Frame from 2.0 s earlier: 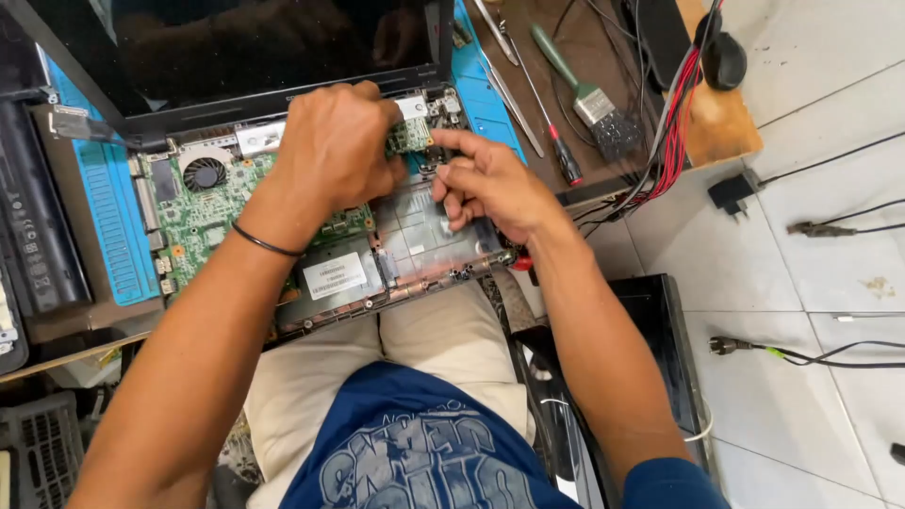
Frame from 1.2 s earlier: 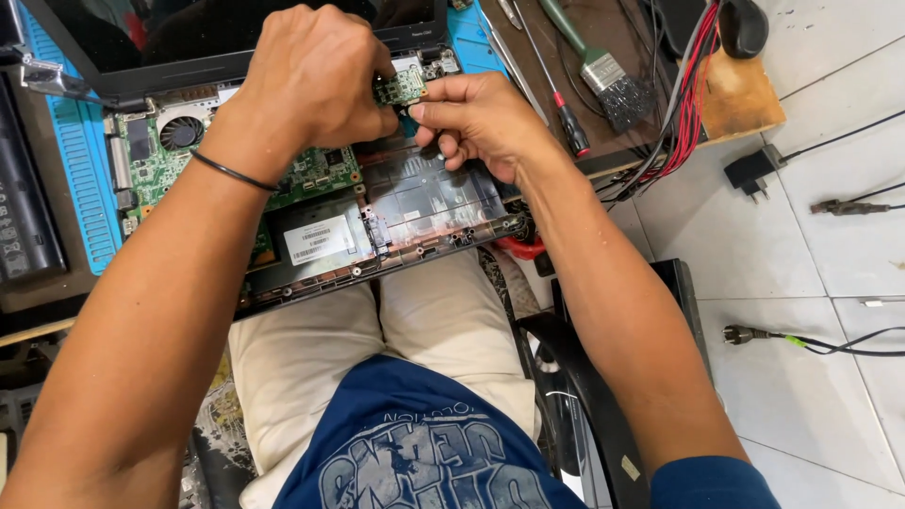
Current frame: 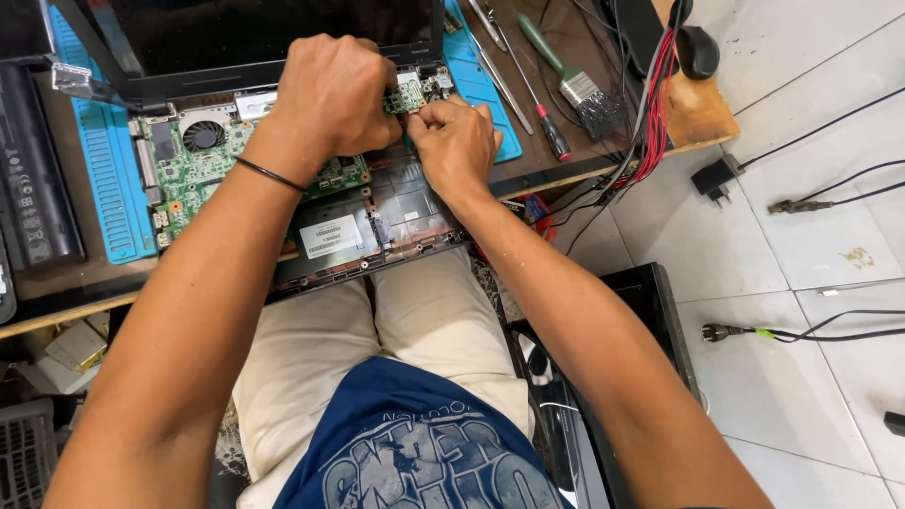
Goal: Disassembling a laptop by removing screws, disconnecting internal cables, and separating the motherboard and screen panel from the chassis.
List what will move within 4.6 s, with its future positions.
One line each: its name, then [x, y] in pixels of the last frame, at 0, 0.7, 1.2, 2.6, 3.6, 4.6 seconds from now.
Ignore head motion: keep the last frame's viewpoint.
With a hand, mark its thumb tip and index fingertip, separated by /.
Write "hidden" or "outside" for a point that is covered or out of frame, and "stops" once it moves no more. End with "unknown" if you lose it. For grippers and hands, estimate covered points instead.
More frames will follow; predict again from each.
green laptop motherboard: [233, 167] [235, 167] [235, 173] [345, 151] [270, 190] [260, 185]
left hand: [376, 119]/[366, 102] [383, 124]/[371, 99] [381, 125]/[371, 101] [316, 165]/[293, 123] [161, 301]/[167, 266] [150, 304]/[165, 265]
right hand: [415, 120]/[416, 138] [418, 122]/[417, 133] [412, 125]/[413, 134] [404, 139]/[400, 86] [347, 200]/[293, 115] [335, 177]/[300, 119]

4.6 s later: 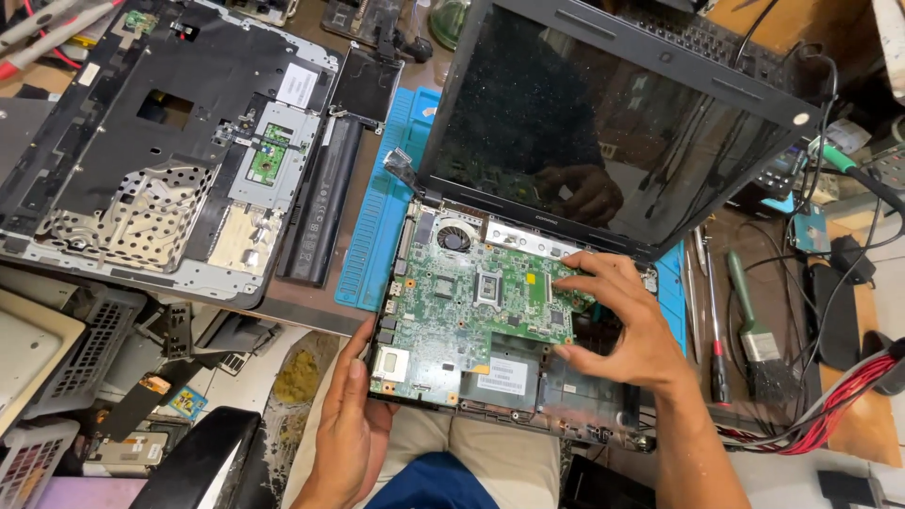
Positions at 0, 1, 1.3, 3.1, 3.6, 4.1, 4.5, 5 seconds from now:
red and black screwdriver: [715, 345] [715, 345] [715, 345] [720, 330] [874, 381] [713, 178] [581, 150] [589, 155]
left hand: [355, 360]/[370, 320] [360, 355]/[371, 322] [358, 355]/[370, 323] [328, 381]/[326, 357] [367, 362]/[368, 329] [366, 361]/[373, 325] [367, 361]/[376, 324] unknown
right hand: [556, 346]/[554, 285] [552, 349]/[562, 306] [546, 350]/[546, 291] [725, 332]/[733, 338] [869, 386]/[870, 370] [807, 134]/[857, 126] [630, 105]/[661, 91] [639, 104]/[669, 101]

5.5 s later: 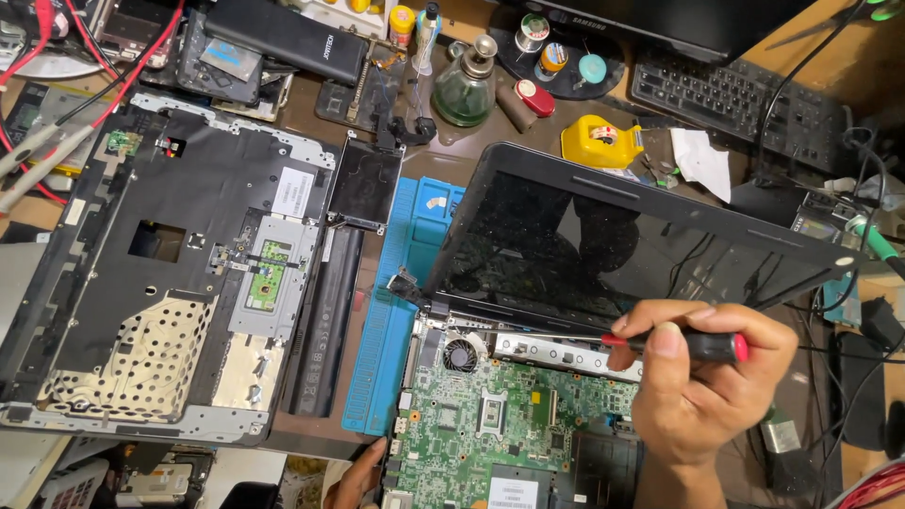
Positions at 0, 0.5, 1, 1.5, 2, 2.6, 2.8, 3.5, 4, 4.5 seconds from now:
red and black screwdriver: [609, 339] [595, 342] [540, 324] [531, 354] [520, 390] [531, 397] [554, 396] [543, 396] [544, 420] [567, 375]
right hand: [668, 321]/[703, 324] [649, 328]/[681, 329] [517, 329]/[520, 308] [494, 376]/[577, 335] [544, 403]/[521, 372] [556, 414]/[530, 385] [559, 377]/[557, 359] [535, 380]/[563, 341] [542, 418]/[566, 353] [533, 366]/[602, 302]

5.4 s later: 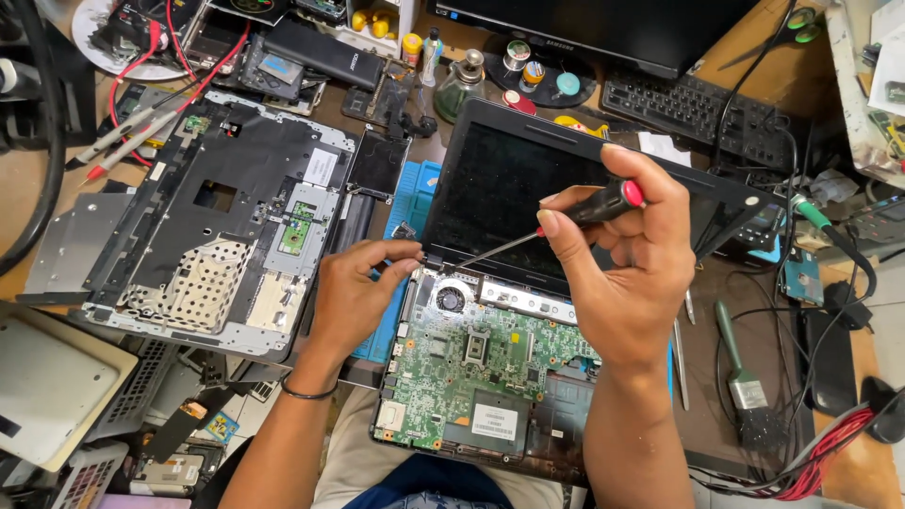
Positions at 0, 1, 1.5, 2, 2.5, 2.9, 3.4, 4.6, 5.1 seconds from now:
red and black screwdriver: [544, 230] [515, 220] [503, 223] [487, 221] [476, 225] [489, 228] [501, 219] [506, 230] [559, 228]
left hand: [414, 261]/[420, 248] [407, 239]/[414, 225] [457, 266]/[474, 239] [458, 262]/[463, 254] [465, 247]/[443, 259] [470, 248]/[481, 240] [487, 252]/[448, 251] [449, 234]/[466, 208] [435, 281]/[441, 273]
right hand: [547, 211]/[607, 161] [506, 205]/[544, 158] [497, 213]/[523, 162] [464, 230]/[496, 182] [460, 236]/[504, 151] [497, 222]/[510, 156] [484, 226]/[508, 165] [502, 214]/[534, 152] [577, 200]/[645, 147]

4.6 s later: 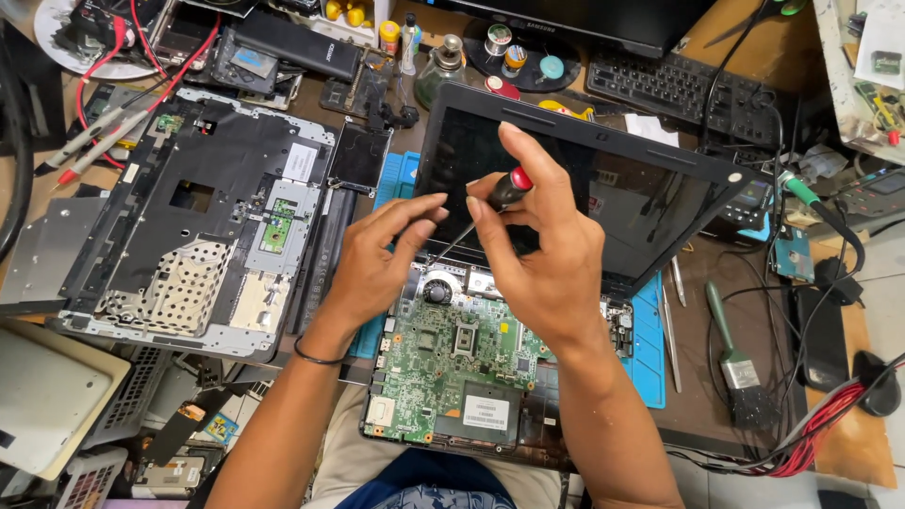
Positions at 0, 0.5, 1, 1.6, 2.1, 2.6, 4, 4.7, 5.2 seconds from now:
red and black screwdriver: [481, 218] [533, 214] [518, 218] [605, 236] [654, 253] outside [765, 294] stops
left hand: [428, 225]/[445, 198] [419, 274]/[424, 265] [417, 265]/[430, 250] [397, 206]/[393, 172] [421, 203]/[422, 198] [418, 204]/[416, 193] [422, 207]/[415, 193] [431, 206]/[427, 188] [429, 209]/[419, 181]
right hand: [477, 202]/[505, 136] [550, 184]/[617, 125] [530, 193]/[591, 139] [645, 190]/[773, 143] [709, 207]/[854, 163] outside [788, 281]/[858, 262] [769, 283]/[842, 281] [762, 283]/[805, 290]

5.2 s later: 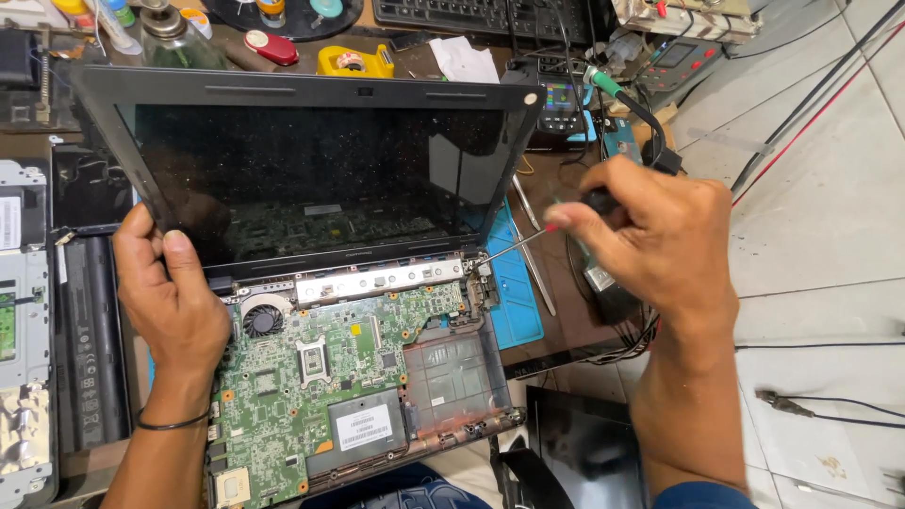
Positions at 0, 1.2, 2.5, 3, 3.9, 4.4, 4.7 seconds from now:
red and black screwdriver: [553, 226] [548, 236] [569, 234] [604, 229] [425, 208] [577, 236] [583, 245]
left hand: [173, 237]/[152, 202] [159, 245]/[121, 193] [167, 250]/[129, 197] [217, 257]/[223, 253] [221, 254]/[233, 248] [204, 255]/[208, 222] [207, 253]/[207, 224]
right hand: [549, 215]/[595, 206] [538, 254]/[554, 197] [604, 203]/[628, 204] [667, 210]/[702, 189] [478, 191]/[503, 164] [638, 218]/[677, 199] [631, 226]/[660, 211]

